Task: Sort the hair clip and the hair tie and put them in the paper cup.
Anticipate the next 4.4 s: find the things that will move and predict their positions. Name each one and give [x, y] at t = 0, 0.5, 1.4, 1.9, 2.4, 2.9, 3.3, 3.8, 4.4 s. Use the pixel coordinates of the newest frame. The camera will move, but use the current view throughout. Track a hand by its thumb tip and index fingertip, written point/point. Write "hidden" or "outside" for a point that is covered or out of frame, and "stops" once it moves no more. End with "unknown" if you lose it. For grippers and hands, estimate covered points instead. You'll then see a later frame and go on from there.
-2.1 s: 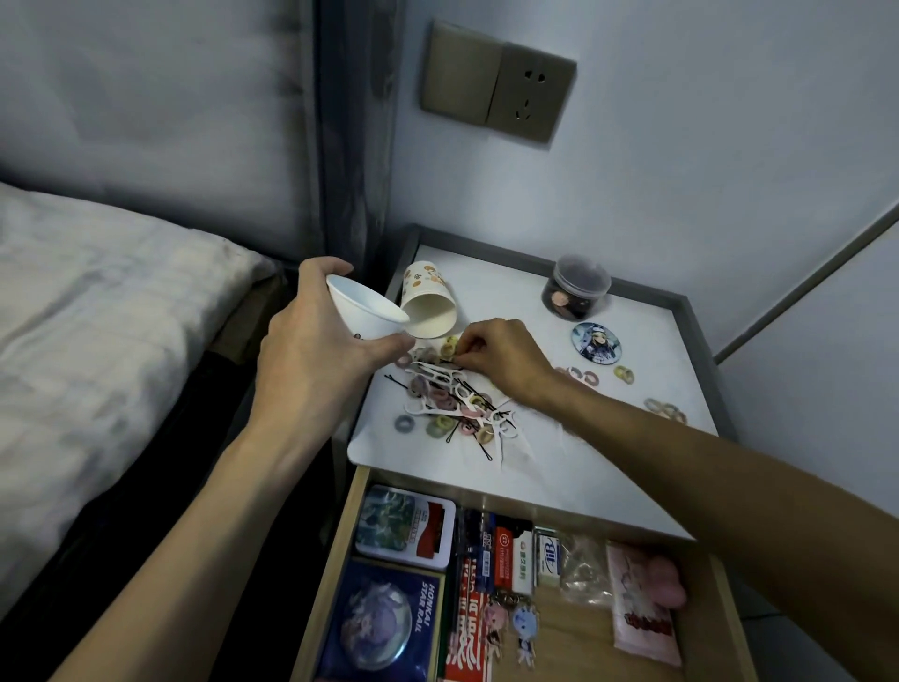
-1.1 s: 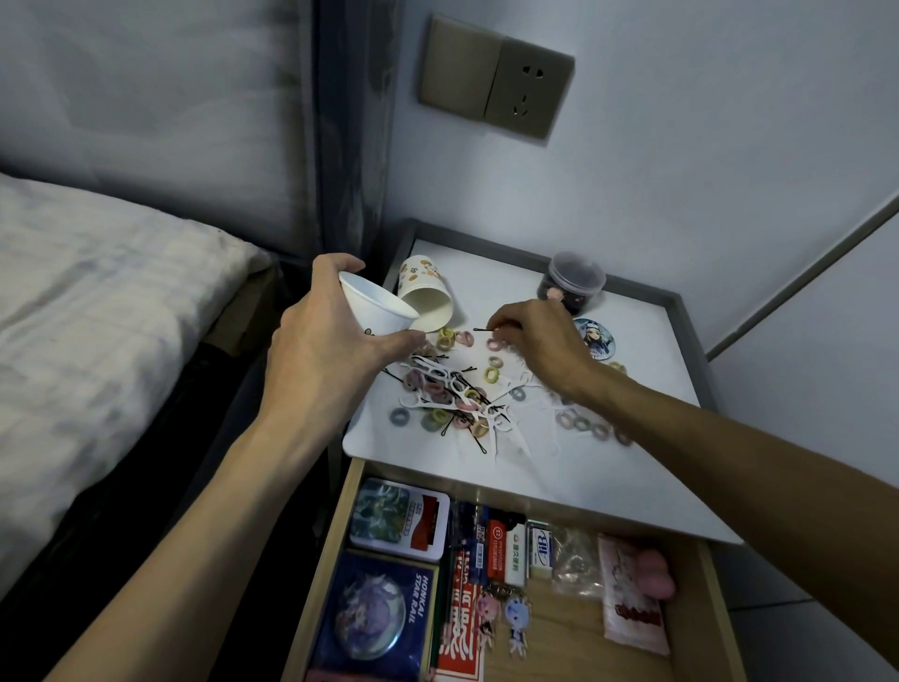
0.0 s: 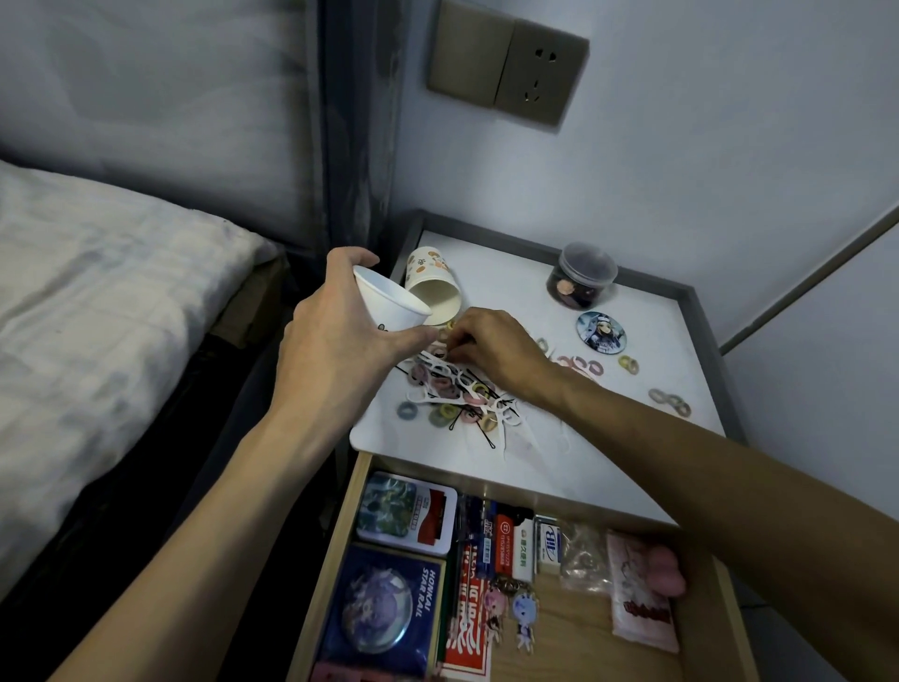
white paper cup: [389, 305] [399, 312] [420, 329] [427, 332] [426, 322] [426, 323] [426, 324] [428, 327] [436, 343]
black bobby pins: hidden [513, 330] [518, 346] [449, 309] hidden hidden hidden hidden hidden
black bobby pins: hidden [489, 373] [489, 373] [489, 373] [489, 373] [503, 349] [515, 331] [528, 309] [446, 324]
left hand: [442, 326]/[373, 254] [453, 333]/[385, 261] [466, 353]/[409, 279] [473, 360]/[416, 281] [472, 354]/[414, 271] [473, 352]/[416, 273] [475, 351]/[414, 272] [473, 354]/[413, 276] [479, 371]/[428, 288]
right hand: [449, 357]/[449, 353] [528, 332]/[513, 329] [527, 333]/[529, 339] [462, 302]/[454, 299] [487, 354]/[480, 340] [489, 375]/[494, 379] [478, 367]/[497, 370] [523, 314]/[521, 319] [459, 320]/[438, 309]

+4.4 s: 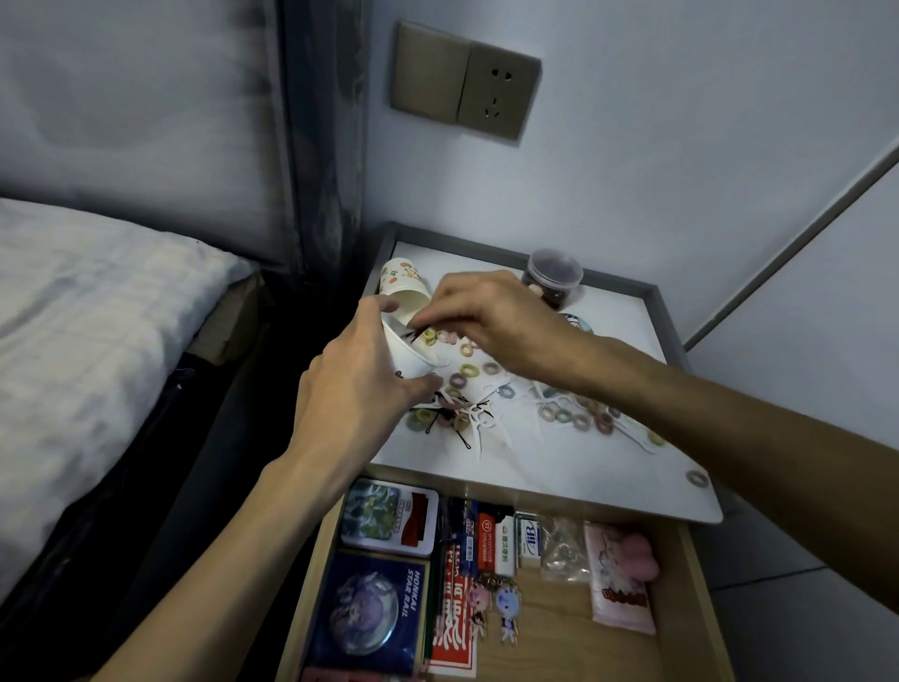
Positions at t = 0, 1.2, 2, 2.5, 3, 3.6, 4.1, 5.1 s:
white paper cup: [406, 352] [396, 339] [401, 339] [394, 336] [394, 335] [388, 331] [387, 332] [400, 334]
black bobby pins: hidden hidden hidden [465, 363] [448, 386] [436, 372] hidden hidden
white floss picks: hidden [494, 376] [511, 363] hidden hidden hidden hidden hidden
left hand: [448, 375]/[396, 300] [437, 361]/[380, 290] [440, 362]/[386, 292] [436, 360]/[383, 290] [437, 359]/[381, 289] [435, 352]/[375, 284] [434, 352]/[372, 284] [442, 361]/[387, 283]
right hand: [427, 328]/[407, 319] [503, 367]/[503, 371] [525, 357]/[526, 343] [475, 351]/[475, 341] [459, 389]/[447, 379] [444, 369]/[439, 365] [423, 393]/[429, 391] [427, 291]/[418, 293]

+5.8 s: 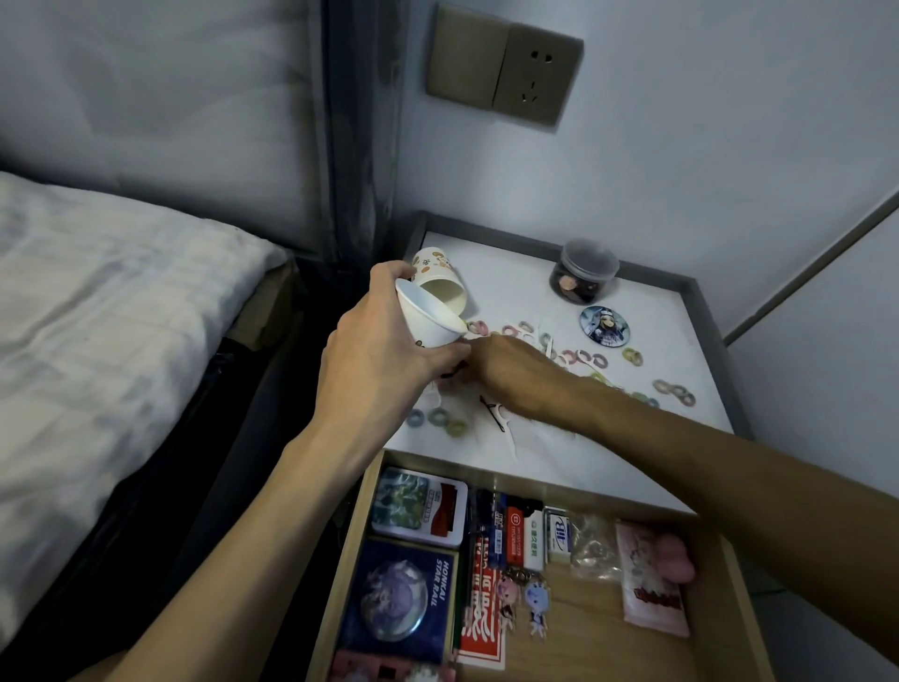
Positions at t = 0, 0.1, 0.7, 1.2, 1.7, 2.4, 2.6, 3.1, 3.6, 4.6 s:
white paper cup: [428, 316] [428, 316] [421, 311] [423, 314] [424, 313] [420, 315] [431, 324] [436, 322] [437, 325] [382, 293]
black bobby pins: hidden hidden [469, 367] [482, 374] [479, 379] [471, 321] [468, 299] hidden hidden hidden
left hand: [476, 344]/[415, 265] [473, 343]/[415, 265] [468, 339]/[408, 263] [468, 339]/[408, 263] [470, 339]/[409, 263] [467, 341]/[408, 269] [472, 354]/[422, 277] [479, 354]/[424, 277] [481, 356]/[425, 277] [429, 317]/[362, 248]
right hand: [454, 367]/[457, 377] [461, 362]/[460, 370] [489, 354]/[477, 356] [501, 362]/[489, 353] [491, 383]/[469, 367] [483, 345]/[484, 349] [474, 304]/[475, 305] [480, 407]/[491, 379] [515, 421]/[502, 404] [482, 398]/[491, 397]

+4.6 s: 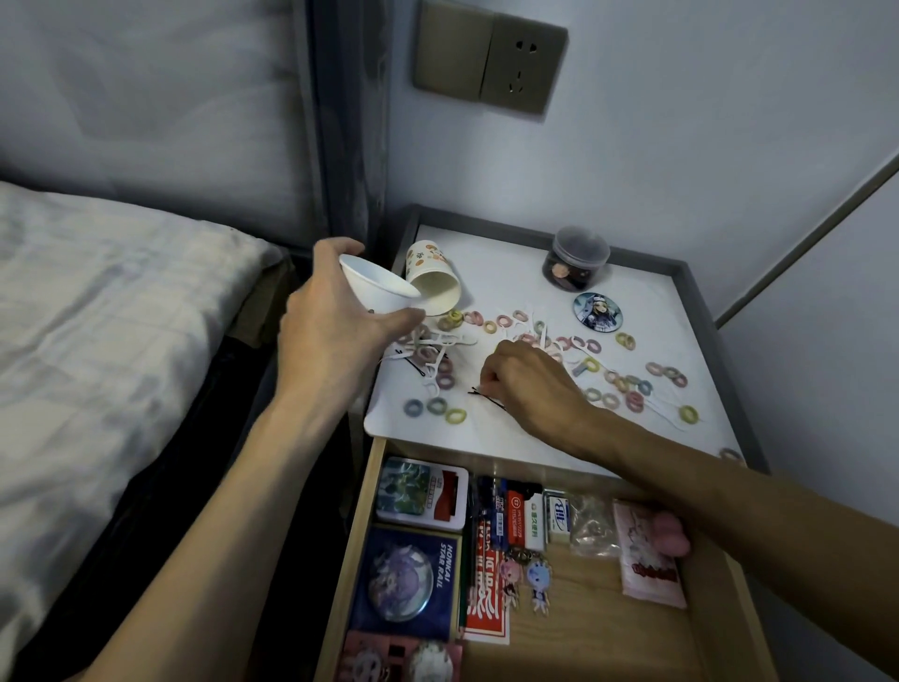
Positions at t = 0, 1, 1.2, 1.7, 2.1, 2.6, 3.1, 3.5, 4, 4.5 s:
white paper cup: [378, 287] [325, 247] [336, 249] [342, 253] [343, 257] [391, 273] [349, 257] [357, 254] [362, 255] [366, 259]
black bobby pins: [482, 394] [409, 354] [417, 354] [413, 367] [440, 302] [401, 285] hidden hidden hidden hidden
white floss picks: hidden hidden hidden hidden [428, 334] [431, 337] [433, 340] [491, 319] [512, 327] hidden
left hand: [424, 308]/[356, 244] [388, 272]/[313, 219] [396, 275]/[321, 223] [401, 279]/[327, 225] [402, 285]/[333, 228] [439, 306]/[384, 236] [405, 286]/[337, 224] [412, 285]/[344, 224] [417, 285]/[347, 225] [420, 289]/[352, 228]
right hand: [479, 386]/[488, 385] [417, 362]/[427, 361] [422, 363]/[434, 355] [446, 376]/[442, 362] [454, 309]/[450, 309] [403, 271]/[385, 265] [441, 358]/[437, 329] [493, 329]/[487, 332] [520, 336]/[511, 328] [486, 354]/[480, 349]

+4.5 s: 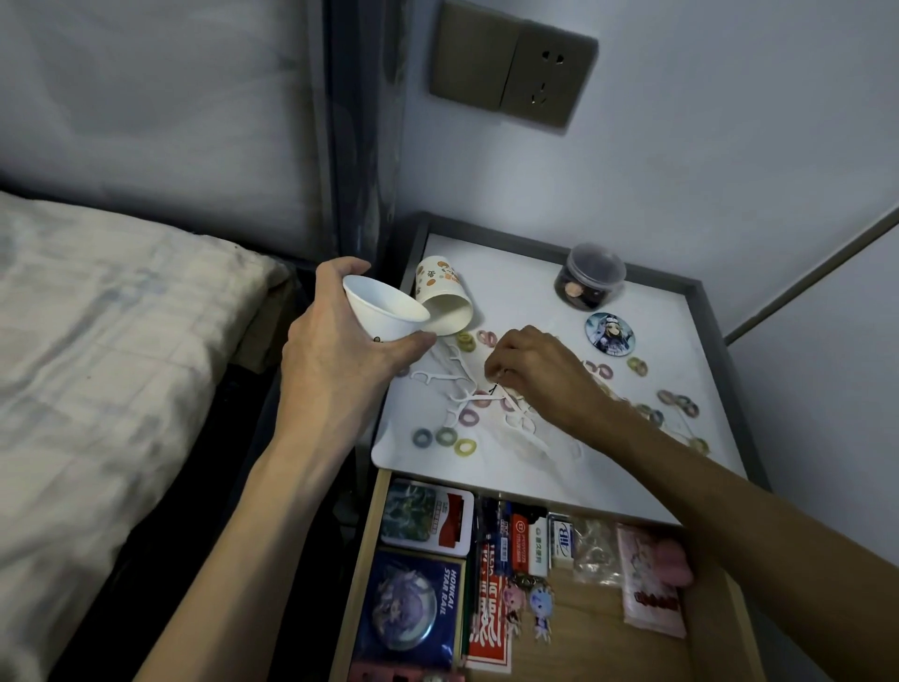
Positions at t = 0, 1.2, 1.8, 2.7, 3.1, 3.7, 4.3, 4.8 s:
white paper cup: [385, 309] [432, 329] [570, 437] [696, 651] outside outside stops
black bobby pin: [493, 385] [529, 329] hidden hidden hidden hidden hidden hidden
left hand: [437, 331]/[367, 263] [480, 355]/[417, 275] [594, 488]/[573, 388] [662, 619]/[674, 627] outside [683, 623]/[673, 605] [605, 313]/[583, 307] [616, 302]/[596, 236]
right hand: [496, 380]/[490, 374] [543, 325]/[536, 332] [601, 428]/[594, 415] [738, 601]/[730, 621] [769, 623]/[751, 595] [717, 602]/[700, 572] [630, 350]/[638, 327] [622, 320]/[622, 316]

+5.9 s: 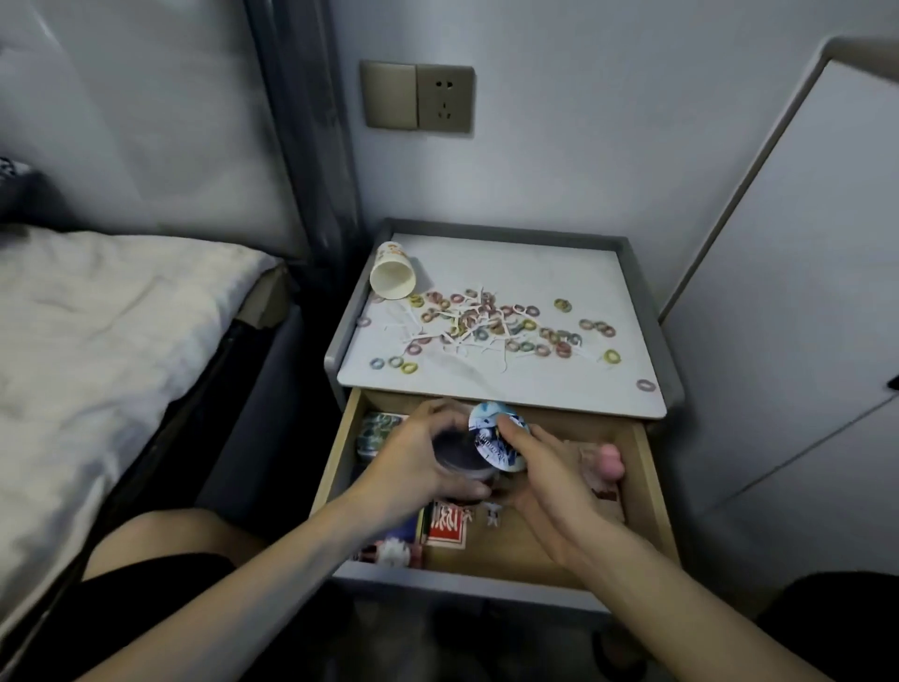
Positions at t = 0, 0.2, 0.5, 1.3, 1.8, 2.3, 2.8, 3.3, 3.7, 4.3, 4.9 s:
patterned paper cups: [392, 271] [392, 271] [392, 271] [392, 271] [392, 271] [392, 271] [392, 271] [392, 271] [388, 270] [427, 249] [447, 250]
clear lidded plastic jar: [461, 454] [445, 479] [398, 456] [367, 481] [365, 492] [365, 492] [365, 492] [365, 492] [365, 492] hidden hidden
round anime badge: [499, 435] [480, 436] [422, 409] [336, 399] [352, 411] [370, 432] [362, 480] stops
left hand: [491, 497]/[488, 440] [466, 434]/[464, 439] [400, 398]/[413, 403] [313, 400]/[325, 404] [333, 405]/[338, 415] [347, 421]/[348, 422] [315, 399]/[308, 384] [321, 315]/[309, 293] [349, 271]/[345, 248] [427, 274]/[420, 227] [434, 281]/[437, 229]
right hand: [494, 420]/[482, 422] [470, 421]/[463, 423] [399, 434]/[429, 403] [355, 527]/[377, 446] [361, 483]/[397, 393] [357, 463]/[353, 391] [348, 515]/[353, 434] [398, 318]/[408, 287] [406, 263]/[400, 250] [443, 243]/[445, 246] [477, 247]/[476, 249]

